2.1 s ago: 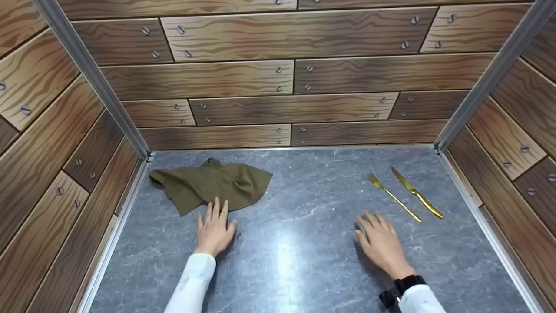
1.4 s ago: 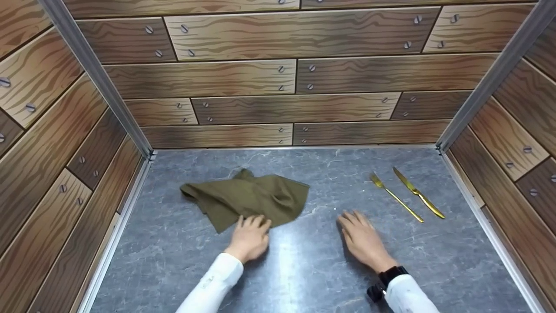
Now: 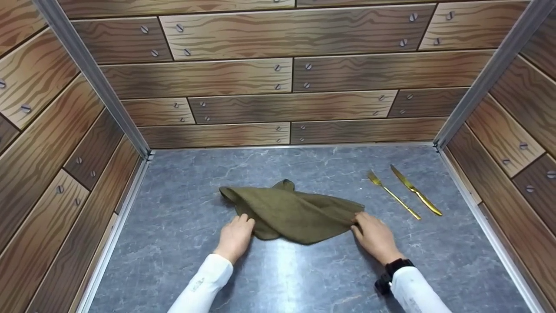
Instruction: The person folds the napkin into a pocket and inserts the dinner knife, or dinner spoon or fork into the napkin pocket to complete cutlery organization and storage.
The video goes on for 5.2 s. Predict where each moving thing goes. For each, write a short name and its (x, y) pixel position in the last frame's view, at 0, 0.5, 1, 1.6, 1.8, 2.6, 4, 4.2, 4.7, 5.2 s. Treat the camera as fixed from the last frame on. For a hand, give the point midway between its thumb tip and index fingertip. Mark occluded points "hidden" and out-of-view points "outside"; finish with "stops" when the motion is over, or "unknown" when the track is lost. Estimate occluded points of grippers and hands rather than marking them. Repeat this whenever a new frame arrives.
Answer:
olive green cloth napkin: (291, 213) (288, 218) (290, 225) (290, 228) (291, 227) (301, 220) (299, 218) (298, 218) (298, 219) (293, 217)
left hand: (258, 230) (250, 245) (264, 206) (261, 209) (262, 214) (265, 217) (240, 192) (237, 190) (262, 202) (265, 208)
right hand: (358, 225) (366, 230) (344, 211) (327, 210) (338, 205) (364, 202) (363, 215) (364, 217) (349, 207) (347, 213)

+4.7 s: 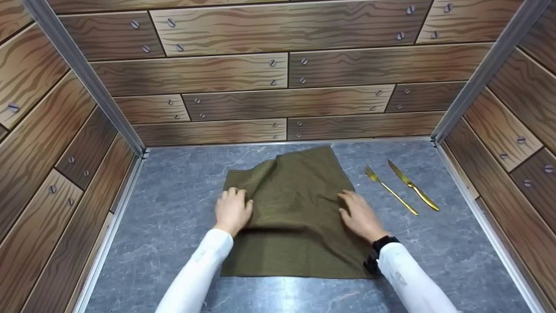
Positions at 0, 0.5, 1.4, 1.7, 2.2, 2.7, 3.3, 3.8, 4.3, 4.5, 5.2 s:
left hand: (258, 200) (262, 205) (267, 246) (263, 248) (256, 254) (257, 235) (257, 210) (257, 217) (247, 239) stops
right hand: (347, 204) (344, 210) (346, 216) (346, 215) (348, 214) (348, 207) (341, 204) (346, 213) (363, 241) stops

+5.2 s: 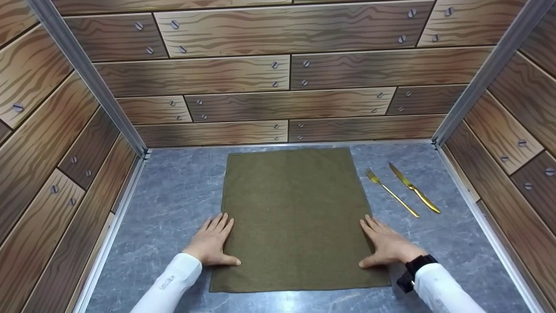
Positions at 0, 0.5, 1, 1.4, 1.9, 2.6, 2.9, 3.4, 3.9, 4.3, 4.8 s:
left hand: (246, 241) (258, 201) (277, 199) (277, 200) (277, 201) (244, 183) (243, 183) (245, 187) (249, 179) stops
right hand: (364, 242) (339, 199) (299, 198) (329, 190) (341, 191) (351, 181) (359, 180) (351, 186) (350, 184) (341, 184) (336, 185)

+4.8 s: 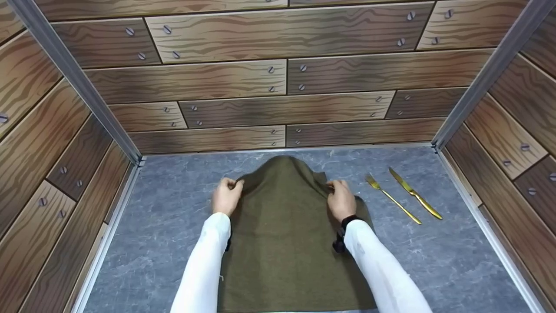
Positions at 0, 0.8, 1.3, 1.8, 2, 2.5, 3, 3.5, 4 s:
olive green cloth napkin: (288, 235) (297, 237) (296, 234) (296, 231) (295, 231) (294, 229) (290, 208) (291, 217) (293, 223)
left hand: (249, 186) (252, 195) (244, 179) (237, 172) (232, 171) (228, 165) (221, 152) (222, 179) (223, 224)
right hand: (335, 192) (357, 174) (364, 171) (368, 163) (370, 162) (366, 157) (363, 148) (368, 167) (378, 206)

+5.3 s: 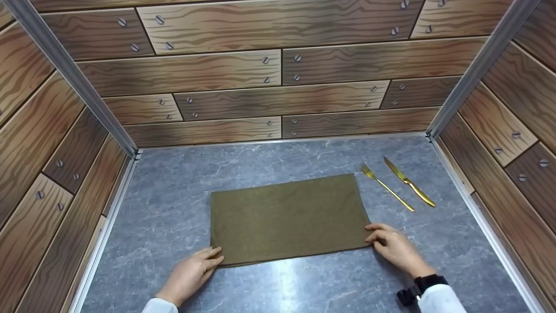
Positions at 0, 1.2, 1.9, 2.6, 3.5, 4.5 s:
left hand: (232, 264) (233, 261) (236, 244) (270, 221) (299, 199) (253, 197)
right hand: (374, 244) (366, 234) (369, 238) (337, 215) (302, 196) (303, 195)

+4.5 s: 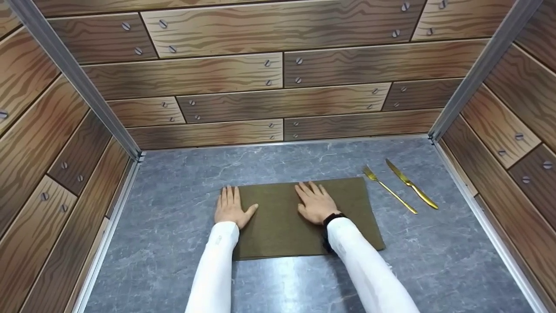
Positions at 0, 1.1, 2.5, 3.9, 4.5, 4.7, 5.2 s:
right hand: (305, 197) (348, 190) unknown

